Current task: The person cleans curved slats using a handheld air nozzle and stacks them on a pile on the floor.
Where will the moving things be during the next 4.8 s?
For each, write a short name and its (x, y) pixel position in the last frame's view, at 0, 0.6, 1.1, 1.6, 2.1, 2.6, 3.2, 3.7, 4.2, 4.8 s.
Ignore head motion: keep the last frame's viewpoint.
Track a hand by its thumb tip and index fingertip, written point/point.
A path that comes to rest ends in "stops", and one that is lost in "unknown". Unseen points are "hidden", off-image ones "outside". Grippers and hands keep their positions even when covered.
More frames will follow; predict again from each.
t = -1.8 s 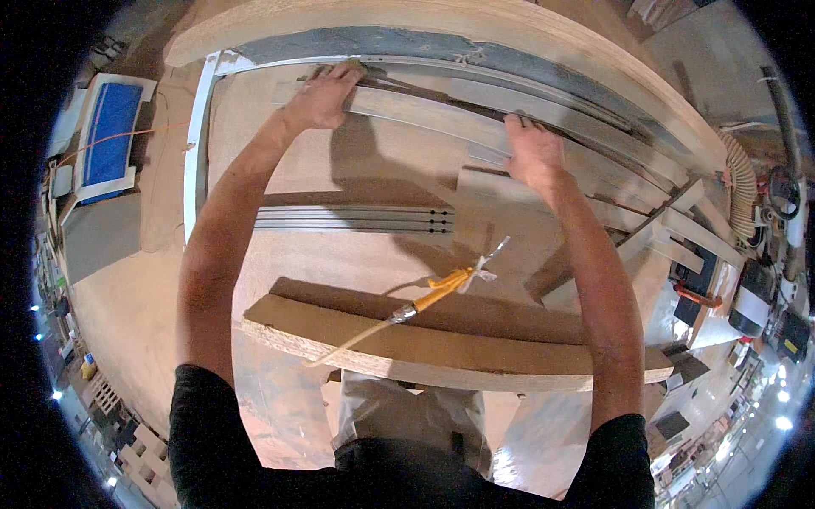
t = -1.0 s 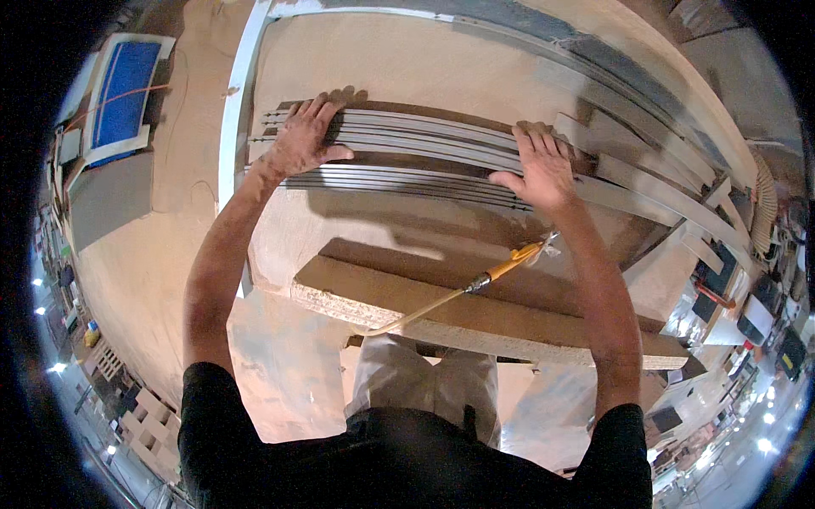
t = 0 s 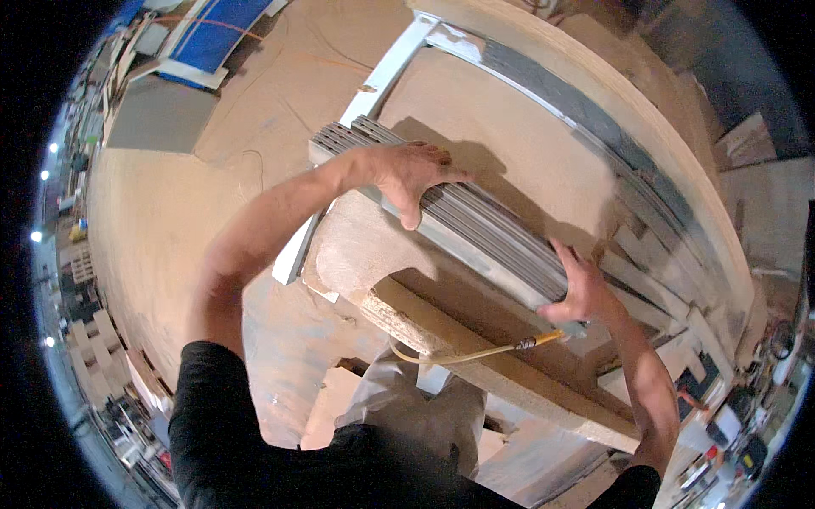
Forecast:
bundle of grey slats: (469, 227) (411, 228) (416, 205) (421, 193) (422, 191) (438, 197) (586, 182) (496, 159) (443, 133) (618, 479)
left hand: (405, 215)/(469, 174) (392, 219)/(398, 220) (409, 203)/(419, 201) (395, 210)/(376, 158) (390, 198)/(429, 153) (402, 202)/(444, 158) (462, 235)/(457, 97) (437, 262)/(439, 135) (422, 283)/(463, 125) (531, 474)/(655, 425)
right hand: (544, 310)/(554, 238) (483, 242)/(437, 264) (440, 261)/(450, 211) (448, 268)/(469, 204) (484, 259)/(497, 194) (486, 248)/(496, 191) (604, 361)/(773, 323) (394, 261)/(453, 155) (393, 271)/(510, 112) outside/(645, 489)

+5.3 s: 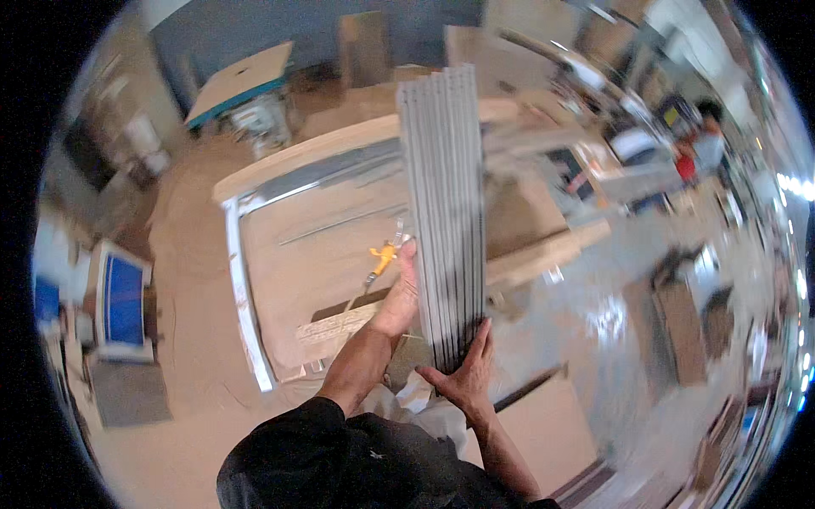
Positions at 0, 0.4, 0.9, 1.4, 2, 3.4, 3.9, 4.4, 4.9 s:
bundle of grey slats: (446, 223) (557, 340) (591, 420) (605, 452) (600, 457) (594, 473) (589, 471) (583, 474) (582, 473)
left hand: (415, 255)/(451, 244) (553, 292)/(579, 294) (640, 394)/(632, 397) (621, 475)/(615, 467) (634, 434)/(629, 428) (631, 448)/(618, 455) (628, 439)/(617, 445) (623, 437)/(610, 439) (591, 390)/(576, 392)
right hand: (423, 368)/(490, 321) (499, 441)/(551, 426) (525, 477)/(536, 488) (622, 449)/(612, 445) (596, 481)/(588, 478) (582, 500)/(576, 495) outside outside/(549, 508) (551, 485)/(534, 476)

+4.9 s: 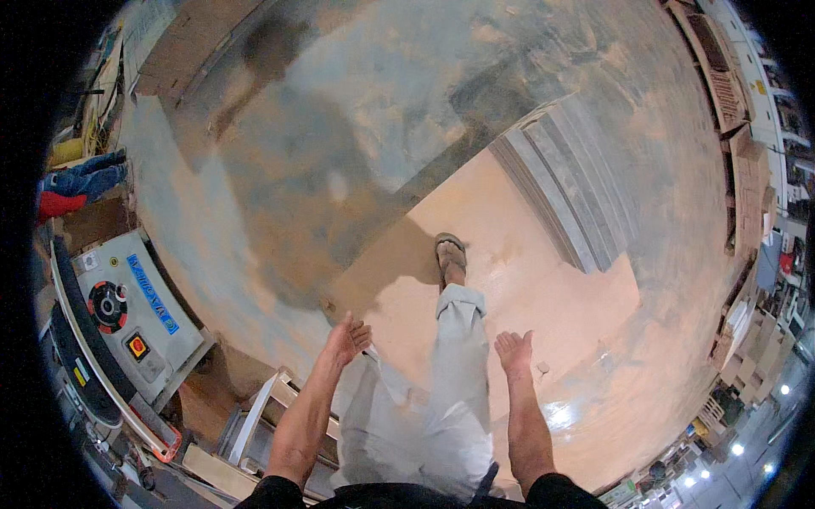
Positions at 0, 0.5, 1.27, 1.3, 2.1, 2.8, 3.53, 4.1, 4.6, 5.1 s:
left hand: (350, 301)/(363, 308) (502, 113)/(491, 128) (539, 102)/(542, 125) (540, 103)/(542, 126) (545, 91)/(544, 109) (562, 87)/(558, 109) (536, 98)/(524, 116) (529, 113)/(527, 135) (356, 139)/(352, 151) (400, 302)/(396, 291)
right hand: (532, 328)/(512, 331) (614, 289)/(590, 283) (625, 269)/(606, 263) (625, 269)/(606, 262) (632, 265)/(616, 261) (647, 259)/(628, 260) (613, 289)/(597, 285) (601, 289)/(587, 285) (550, 330)/(522, 333) (608, 219)/(596, 223)

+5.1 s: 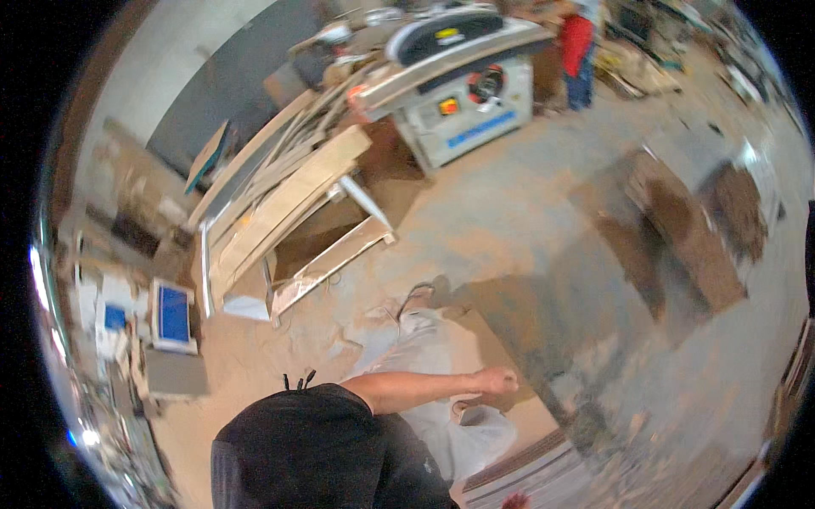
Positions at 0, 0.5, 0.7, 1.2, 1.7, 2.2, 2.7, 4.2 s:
bundle of grey slats: hidden (288, 179) (288, 179) (286, 181) (285, 183) (276, 187) (286, 197) (229, 238)
left hand: (518, 387)/(515, 382) (330, 241)/(334, 237) (278, 212)/(278, 209) (284, 198)/(284, 189) (277, 188)/(279, 182) (275, 189)/(275, 179) (281, 198)/(283, 185) (226, 251)/(226, 239)
right hand: (534, 495)/(527, 490) (469, 273)/(472, 272) (336, 180)/(339, 167) (311, 178)/(309, 157) (313, 177)/(316, 165) (301, 189)/(298, 167) (307, 192)/(316, 181) (249, 232)/(243, 218)

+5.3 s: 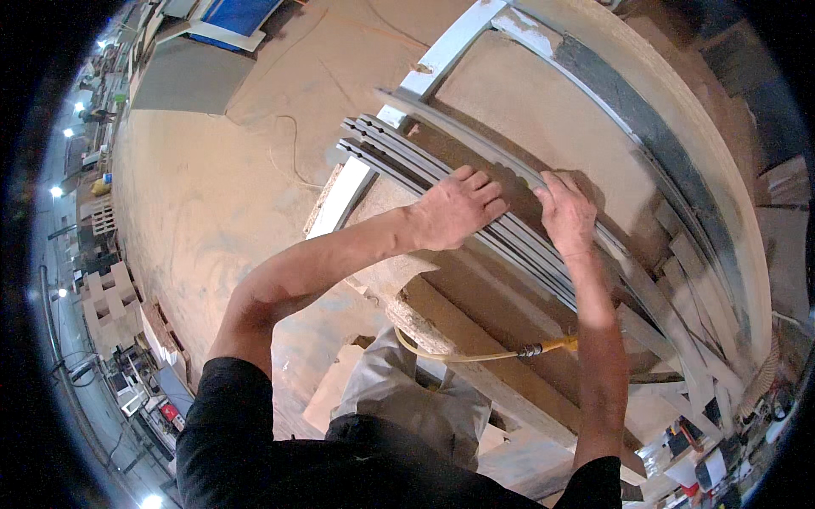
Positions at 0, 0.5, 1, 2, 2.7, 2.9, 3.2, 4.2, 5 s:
bundle of grey slats: (478, 223) (474, 203) (474, 218) (466, 227) (468, 223) (461, 221) (447, 223) (457, 237) (455, 234)
grey slat: hidden (641, 286) (572, 206) (459, 186) hidden hidden hidden hidden hidden
grey slat: hidden hidden hidden hidden (663, 309) (663, 309) (663, 309) (660, 290) (541, 219)
left hand: (471, 219)/(493, 200) (428, 198)/(462, 158) (453, 234)/(484, 175) (460, 193)/(469, 178) (442, 239)/(492, 188) (433, 236)/(490, 199) (421, 230)/(478, 197) (432, 250)/(488, 208) (463, 171)/(486, 161)
right hand: (540, 191)/(544, 174) (628, 289)/(661, 264) (580, 251)/(608, 219) (661, 337)/(696, 307) (587, 270)/(605, 250) (539, 255)/(542, 244) (517, 273)/(526, 261) (648, 322)/(674, 297) (641, 301)/(660, 283)

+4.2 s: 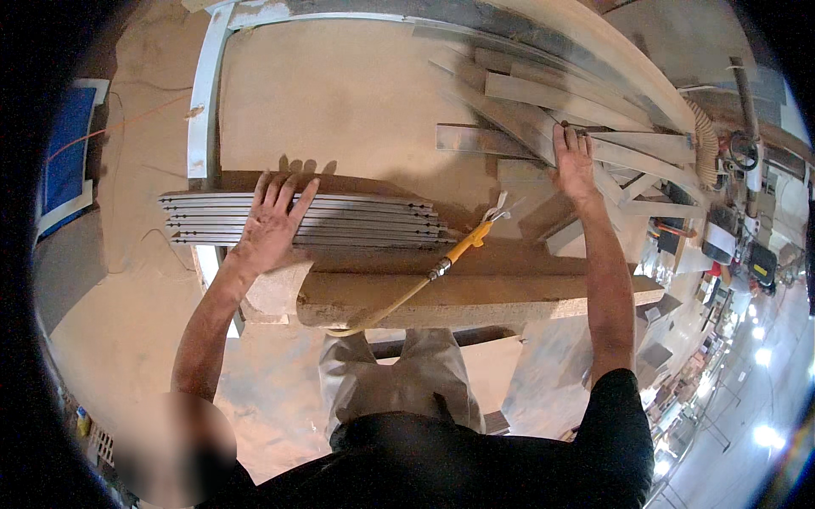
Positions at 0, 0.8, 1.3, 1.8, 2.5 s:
bundle of grey slats: (312, 220) (309, 220) (302, 222) (292, 209) (299, 198)
grey slat: (535, 131) (346, 152) (293, 193) hidden hidden
grey slat: hidden hidden (490, 120) (311, 170) (309, 165)
left hand: (307, 246)/(319, 176) (277, 164)/(290, 140) (259, 184)/(261, 170) (292, 254)/(276, 166) (260, 239)/(276, 162)
right hand: (553, 167)/(562, 130) (529, 153)/(535, 126) (495, 154)/(502, 123) (332, 184)/(326, 159) (343, 215)/(336, 150)

